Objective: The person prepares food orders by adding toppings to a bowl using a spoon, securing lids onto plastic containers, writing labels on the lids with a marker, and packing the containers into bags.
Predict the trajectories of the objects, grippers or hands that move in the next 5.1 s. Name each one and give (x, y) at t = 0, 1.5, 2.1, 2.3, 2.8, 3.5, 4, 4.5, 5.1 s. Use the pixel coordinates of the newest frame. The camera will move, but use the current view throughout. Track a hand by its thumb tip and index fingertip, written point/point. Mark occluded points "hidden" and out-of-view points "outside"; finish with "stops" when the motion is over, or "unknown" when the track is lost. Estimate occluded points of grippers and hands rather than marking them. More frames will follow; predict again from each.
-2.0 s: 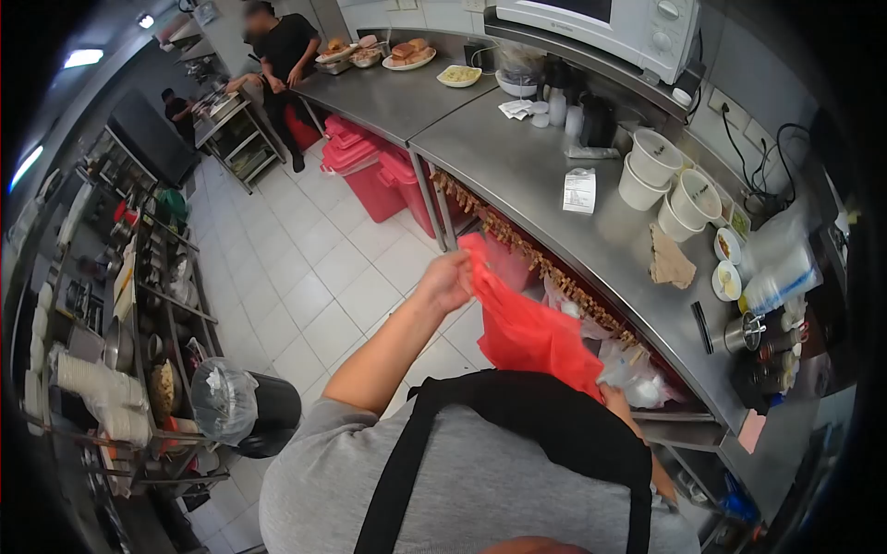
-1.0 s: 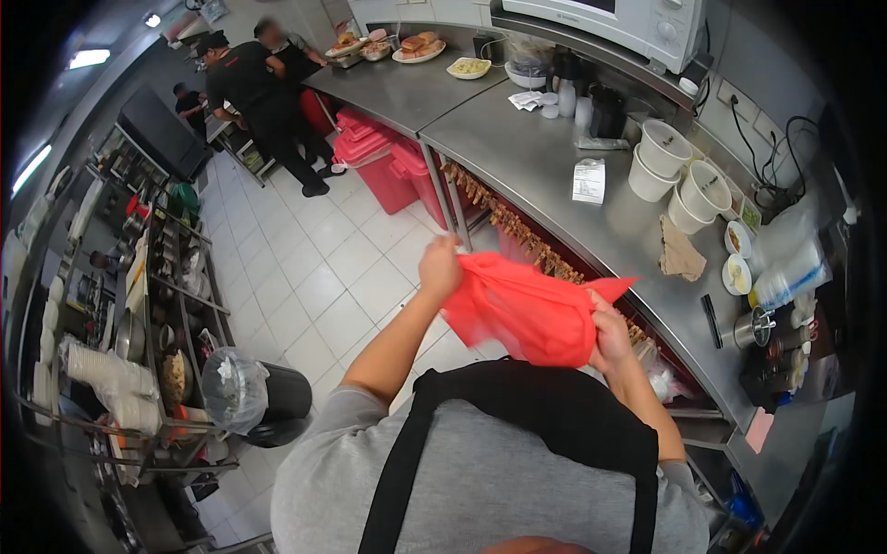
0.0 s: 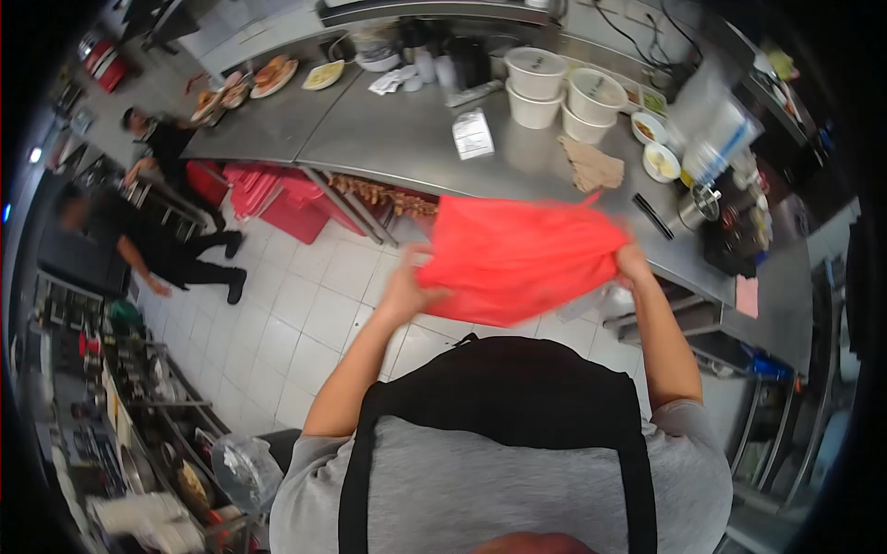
red bag: (520, 259) (512, 152) (489, 145) (486, 147) (498, 137) (514, 205) (502, 199) (505, 184) (485, 153)
stack of two lidded white food containers: (592, 107) (592, 107) (599, 100) (604, 104) (653, 146) (509, 124) (509, 152) (553, 142) (548, 153)
left hand: (437, 289)/(435, 251) (461, 181)/(421, 140) (449, 181)/(406, 147) (448, 183)/(399, 153) (448, 172)/(406, 137) (475, 204)/(445, 160) (470, 203)/(442, 156) (476, 214)/(462, 169) (443, 167)/(434, 132)
right hand: (603, 243)/(609, 208) (616, 122)/(612, 126) (610, 129)/(604, 131) (616, 134)/(610, 135) (680, 177)/(673, 175) (536, 147)/(530, 144) (533, 175)/(528, 171) (574, 166)/(570, 162) (558, 177)/(566, 171)

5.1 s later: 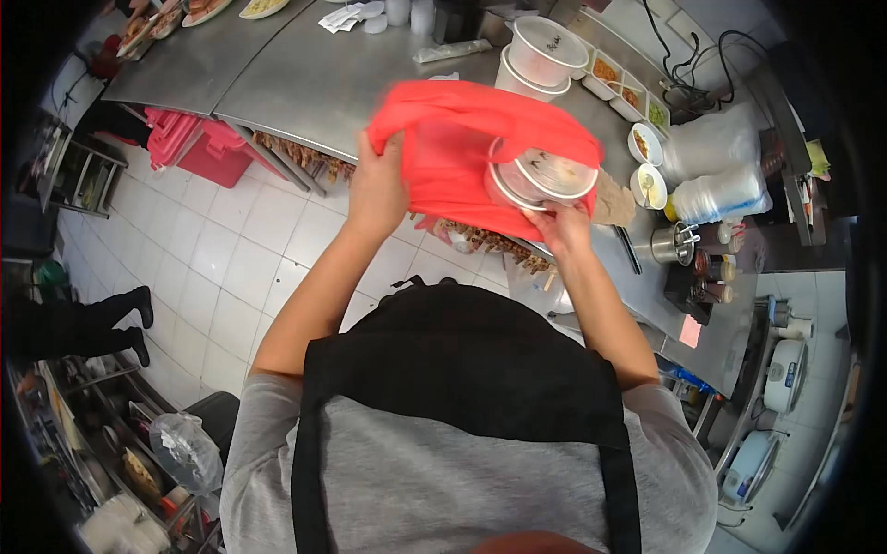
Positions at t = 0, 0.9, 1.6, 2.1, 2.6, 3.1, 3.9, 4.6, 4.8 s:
red bag: (464, 159) (463, 175) (486, 169) (520, 159) (516, 156) (508, 162) (520, 174) (509, 155) (508, 161)
stack of two lidded white food containers: (543, 172) (504, 149) (548, 161) (568, 154) stops
stack of two lidded white food containers: (541, 60) (541, 60) (541, 60) (541, 60) (543, 53) (655, 90) (494, 175) (480, 141) (502, 151)
left hand: (403, 171)/(401, 122) (425, 175)/(387, 109) (484, 249)/(487, 226) (482, 191)/(512, 175) (469, 214)/(437, 167) (440, 181)/(422, 139) (424, 220)/(401, 163) (424, 166)/(420, 106) (438, 190)/(456, 159)
right hand: (544, 198)/(554, 189) (513, 182)/(518, 167) (553, 179)/(548, 167) (638, 175)/(626, 167) (556, 84)/(552, 83) (669, 125)/(662, 112) (528, 182)/(516, 172) (520, 191)/(517, 168) (546, 58)/(530, 43)

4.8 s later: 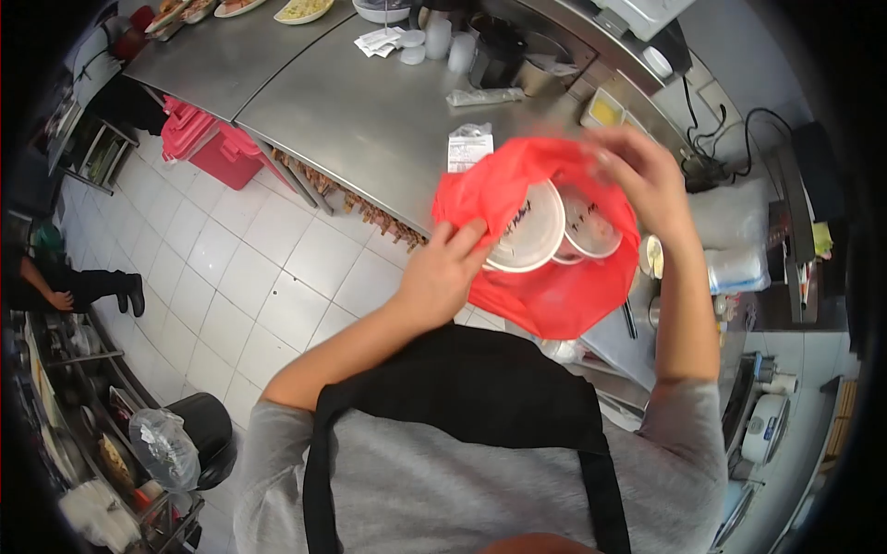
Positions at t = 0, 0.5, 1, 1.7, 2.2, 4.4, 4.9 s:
red bag: (538, 242) (536, 226) (552, 223) (608, 226) (633, 241) (590, 220) (668, 296)
printed paper receipt: (470, 148) (468, 142) (524, 222) (547, 223) (547, 223) (547, 223) hidden
left hand: (468, 266)/(490, 238) (465, 272)/(485, 242) (490, 251)/(473, 161) (678, 284)/(439, 70) (674, 337)/(649, 251) unknown
right hand: (600, 157)/(586, 135) (485, 135)/(466, 121) (542, 216)/(500, 169) (566, 39)/(572, 30) (636, 70)/(636, 72) (812, 189)/(808, 175) unknown

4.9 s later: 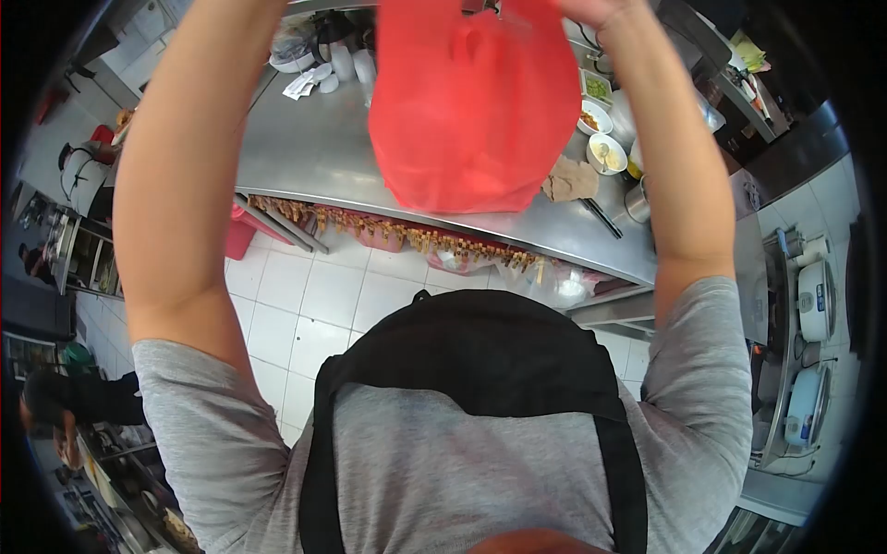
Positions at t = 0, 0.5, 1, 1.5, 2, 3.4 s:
red bag: (513, 108) (624, 125) (829, 427) (810, 387) (809, 265) (753, 178)
grey cloth: hidden hidden (760, 198) (760, 198) (760, 198) (780, 203)

